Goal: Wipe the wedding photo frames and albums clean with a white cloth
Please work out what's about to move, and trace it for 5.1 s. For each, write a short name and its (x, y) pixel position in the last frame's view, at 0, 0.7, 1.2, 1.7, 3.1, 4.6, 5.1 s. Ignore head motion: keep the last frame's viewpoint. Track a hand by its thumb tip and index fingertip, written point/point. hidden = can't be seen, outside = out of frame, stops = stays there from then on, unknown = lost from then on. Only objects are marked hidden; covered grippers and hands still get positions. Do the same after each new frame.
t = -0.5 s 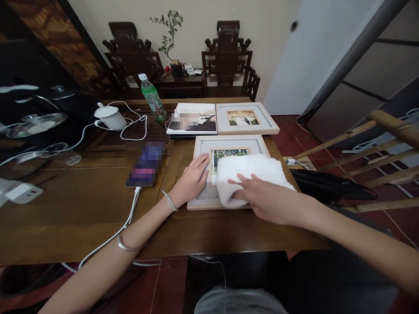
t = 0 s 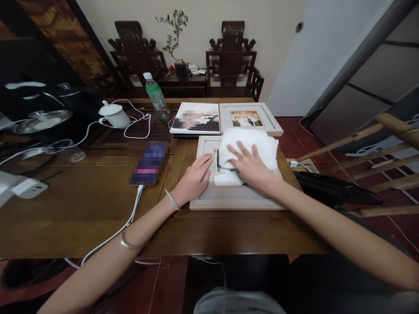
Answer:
white cloth: (248, 150) (241, 192) (229, 139) (238, 189) (281, 138) (295, 192) (237, 184)
left hand: (211, 171)/(216, 158) (209, 163)/(214, 154) (213, 169)/(207, 148) (211, 168)/(211, 150) (202, 176)/(219, 167) (203, 174)/(219, 166) (210, 165)/(215, 158)
right hand: (242, 166)/(227, 163) (240, 217)/(219, 213) (218, 155)/(212, 155) (233, 212)/(216, 211) (273, 150)/(262, 152) (278, 211)/(264, 204) (220, 208)/(215, 205)

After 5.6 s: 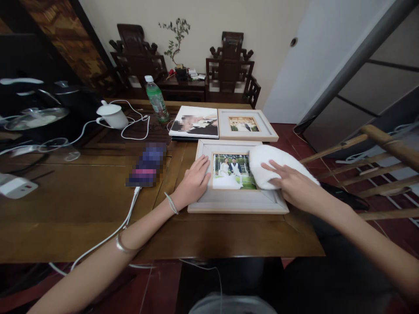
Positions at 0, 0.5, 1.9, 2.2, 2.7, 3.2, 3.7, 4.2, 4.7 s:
white cloth: (280, 167) (254, 153) (258, 199) (252, 173) (252, 156) (232, 190) (234, 142) (282, 160) (264, 180)
left hand: (210, 174)/(213, 161) (202, 175)/(214, 161) (201, 174)/(215, 164) (208, 173)/(213, 161) (203, 173)/(212, 160) (205, 166)/(209, 153) (203, 170)/(209, 151) (201, 172)/(211, 154) (201, 172)/(211, 155)
right hand: (287, 186)/(268, 184) (252, 171)/(239, 168) (253, 221)/(236, 218) (254, 194)/(234, 189) (250, 174)/(234, 170) (229, 217)/(211, 210) (224, 156)/(217, 155) (277, 175)/(264, 174) (274, 200)/(255, 202)

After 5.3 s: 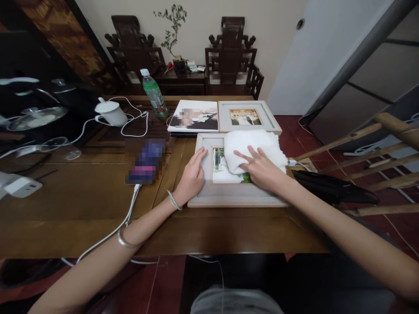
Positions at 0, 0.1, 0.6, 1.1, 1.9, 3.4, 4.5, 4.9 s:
white cloth: (254, 152) (257, 162) (252, 169) (251, 145) (247, 150) (230, 155) (252, 183) (295, 172)
left hand: (200, 166)/(209, 151) (201, 166)/(209, 152) (206, 166)/(211, 154) (206, 166)/(211, 154) (207, 166)/(212, 156) (202, 158)/(205, 146) (203, 166)/(210, 154) (203, 167)/(213, 158)
right hand: (253, 169)/(239, 167) (258, 182)/(240, 180) (256, 190)/(235, 186) (252, 164)/(235, 160) (250, 168)/(229, 163) (219, 174)/(209, 172) (232, 208)/(229, 205) (291, 195)/(277, 194)

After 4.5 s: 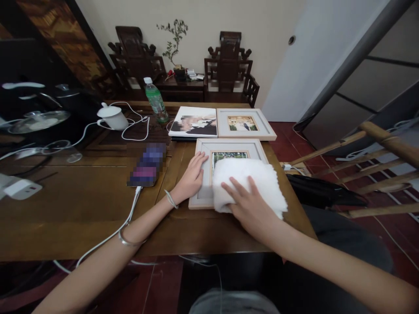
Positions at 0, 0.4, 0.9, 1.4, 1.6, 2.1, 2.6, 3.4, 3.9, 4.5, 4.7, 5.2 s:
white cloth: (248, 185) (288, 175) (272, 148) (290, 183) (278, 160) (270, 146) (272, 197) (221, 140) (273, 142) (269, 193) (259, 162) (254, 166)
right hand: (230, 208)/(227, 206) (284, 196)/(271, 196) (270, 161)/(257, 161) (291, 204)/(269, 200) (277, 176)/(262, 174) (263, 157)/(252, 155) (277, 216)/(254, 220) (215, 151)/(207, 151) (265, 153)/(255, 155) (274, 217)/(245, 213) (260, 178)/(239, 174) (252, 186)/(237, 180)

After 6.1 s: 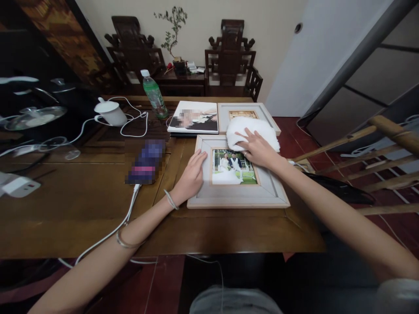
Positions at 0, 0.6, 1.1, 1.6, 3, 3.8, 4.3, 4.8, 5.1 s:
white cloth: (253, 136) (256, 201) (249, 136) (257, 182) (237, 196) (229, 160) (291, 184) (240, 183) (298, 186)
left hand: (201, 166)/(210, 154) (202, 167)/(210, 154) (201, 167)/(209, 154) (202, 167)/(210, 155) (206, 162)/(210, 154) (203, 160)/(204, 145) (206, 166)/(211, 155) stops
right hand: (247, 151)/(236, 146) (262, 228)/(241, 227) (245, 153)/(233, 149) (257, 204)/(237, 203) (238, 223)/(215, 220) (219, 180)/(209, 177) (277, 206)/(261, 205) (223, 208)/(217, 205) (286, 208)/(268, 204)

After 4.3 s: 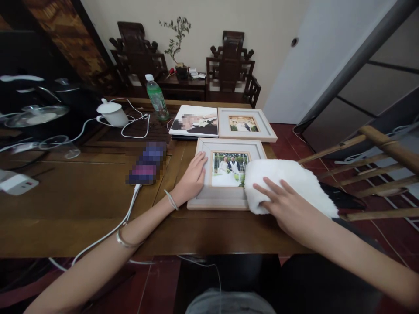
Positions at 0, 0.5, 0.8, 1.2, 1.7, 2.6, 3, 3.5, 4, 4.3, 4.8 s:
white cloth: (286, 187) (238, 185) (293, 189) (273, 153) (290, 191) (222, 141) (264, 142) (269, 206) (250, 134) (248, 155) (246, 187)
right hand: (273, 208)/(258, 207) (222, 209)/(216, 206) (282, 210)/(265, 206) (272, 168)/(257, 167) (291, 216)/(269, 215) (220, 152)/(208, 151) (261, 154)/(246, 154) (276, 232)/(247, 228) (255, 153)/(235, 151) (249, 170)/(232, 168) (252, 208)/(225, 204)

